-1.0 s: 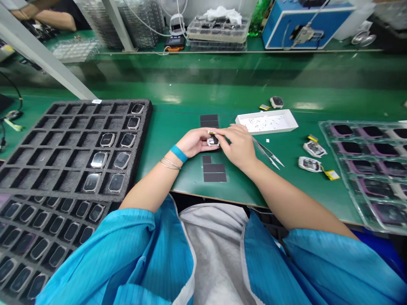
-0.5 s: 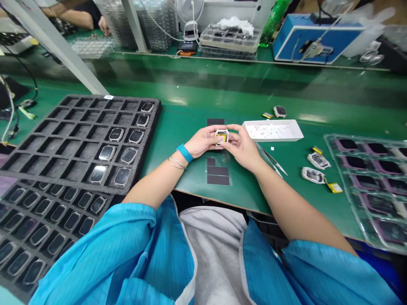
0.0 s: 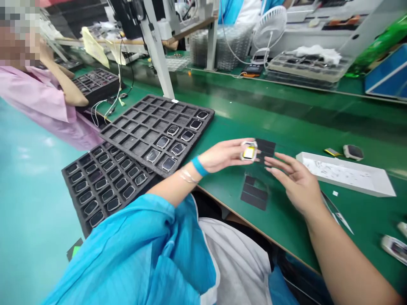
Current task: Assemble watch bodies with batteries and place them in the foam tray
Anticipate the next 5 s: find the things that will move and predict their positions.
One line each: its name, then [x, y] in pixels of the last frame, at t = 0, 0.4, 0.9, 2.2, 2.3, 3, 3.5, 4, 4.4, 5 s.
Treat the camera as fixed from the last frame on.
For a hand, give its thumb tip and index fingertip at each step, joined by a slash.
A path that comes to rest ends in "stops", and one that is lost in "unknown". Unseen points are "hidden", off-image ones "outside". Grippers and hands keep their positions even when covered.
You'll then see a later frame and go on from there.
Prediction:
white watch body with yellow-edged battery: [249, 152] [184, 116] hidden [185, 118] stops
white watch body with yellow-edged battery: [354, 152] [354, 152] [344, 148] [286, 149] [285, 151] [286, 149] [282, 149] [283, 165] [272, 163] [257, 164]
left hand: [254, 151]/[259, 143] [187, 121]/[183, 113] [198, 119]/[191, 113] [285, 161]/[290, 145] [285, 164]/[290, 147] [283, 156]/[281, 140] [281, 155]/[277, 137] [281, 168]/[283, 159] [277, 161]/[278, 158] [265, 163]/[267, 160]
right hand: [268, 168]/[274, 155] [291, 158]/[298, 152] [334, 145]/[349, 142] [282, 158]/[282, 159] [280, 159]/[280, 160] [328, 154]/[332, 156] [298, 158]/[299, 150] [287, 157]/[288, 151] [279, 156]/[280, 150] [253, 180]/[253, 179]

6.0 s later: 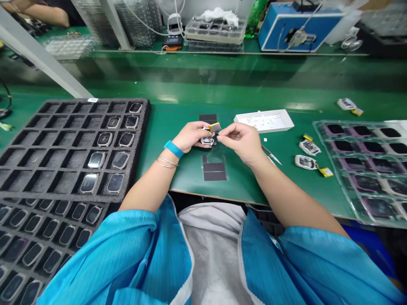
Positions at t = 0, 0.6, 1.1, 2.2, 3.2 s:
white watch body with yellow-edged battery: [208, 139] [208, 142] [207, 141] [212, 136] [213, 132]
right hand: [214, 138]/[222, 137] [211, 141]/[220, 134] [212, 141]/[214, 140] [219, 128]/[218, 129] [215, 133]/[211, 139]

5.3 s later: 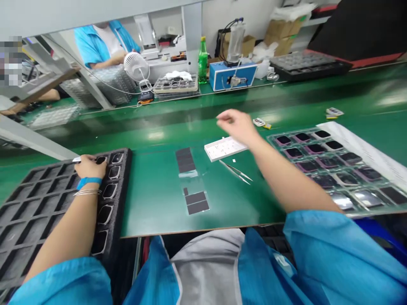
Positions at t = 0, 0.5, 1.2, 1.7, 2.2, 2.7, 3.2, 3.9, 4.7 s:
white watch body with yellow-edged battery: [259, 122] [237, 139] [206, 163] [203, 168] [203, 167] [203, 167] [203, 167] [203, 167] [199, 165]
left hand: [104, 163]/[93, 163] [105, 164]/[97, 163] [105, 164]/[98, 163] [105, 164]/[97, 163] [104, 165]/[97, 164] [105, 164]/[101, 166] [104, 164]/[102, 162] [105, 164]/[102, 162] [128, 144]/[120, 140]

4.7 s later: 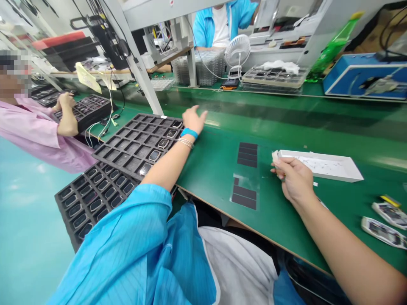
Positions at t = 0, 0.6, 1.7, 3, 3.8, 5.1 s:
white watch body with yellow-edged battery: [277, 160] [263, 155] [261, 152] [258, 161] [257, 169] [299, 167]
left hand: [207, 116]/[201, 111] [262, 152]/[266, 147] [263, 156]/[266, 147] [263, 163]/[266, 158] [261, 170]/[266, 165] [250, 148]/[251, 142]
right hand: [269, 160]/[279, 160] [255, 159]/[263, 154] [310, 158]/[308, 158] [268, 159]/[270, 157] [264, 162]/[263, 158] [306, 164]/[309, 154]

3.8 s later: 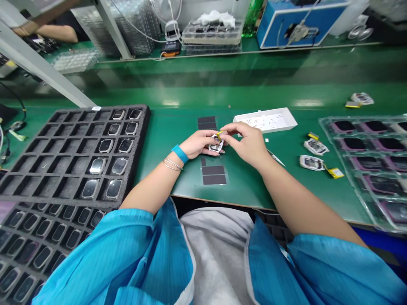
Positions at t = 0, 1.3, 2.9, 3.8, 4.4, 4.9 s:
white watch body with yellow-edged battery: [216, 145] [250, 131] [292, 150] stops
white watch body with yellow-edged battery: [362, 99] [362, 99] hidden [240, 125] [225, 125] [205, 130]
left hand: [221, 143]/[224, 137] [205, 124]/[205, 116] [210, 137]/[203, 123] [223, 135]/[219, 117] [221, 138]/[219, 119] [219, 138]/[224, 121]
right hand: [221, 135]/[219, 130] [256, 125]/[256, 115] unknown

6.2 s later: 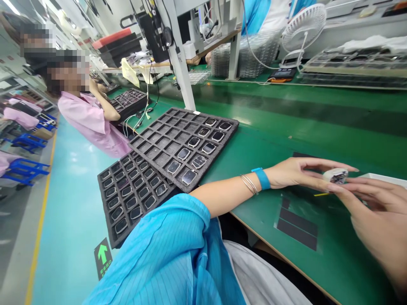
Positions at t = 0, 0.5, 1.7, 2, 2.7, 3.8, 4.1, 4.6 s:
white watch body with yellow-edged battery: [336, 176] [336, 178] [338, 176] [339, 177] [336, 177] [338, 182] [335, 191] [304, 164]
left hand: [337, 185]/[352, 171] [337, 190]/[355, 174] [347, 197]/[357, 171] [346, 197]/[356, 171] [346, 189]/[345, 167] [345, 187]/[341, 170] [344, 194]/[341, 184] [312, 161]/[315, 159]
right hand: [331, 189]/[336, 186] [329, 185]/[337, 187] [335, 184]/[342, 186] [333, 184]/[336, 188] [355, 184]/[351, 183] [375, 186]/[367, 174] [352, 181]/[346, 172] [331, 178]/[320, 175]

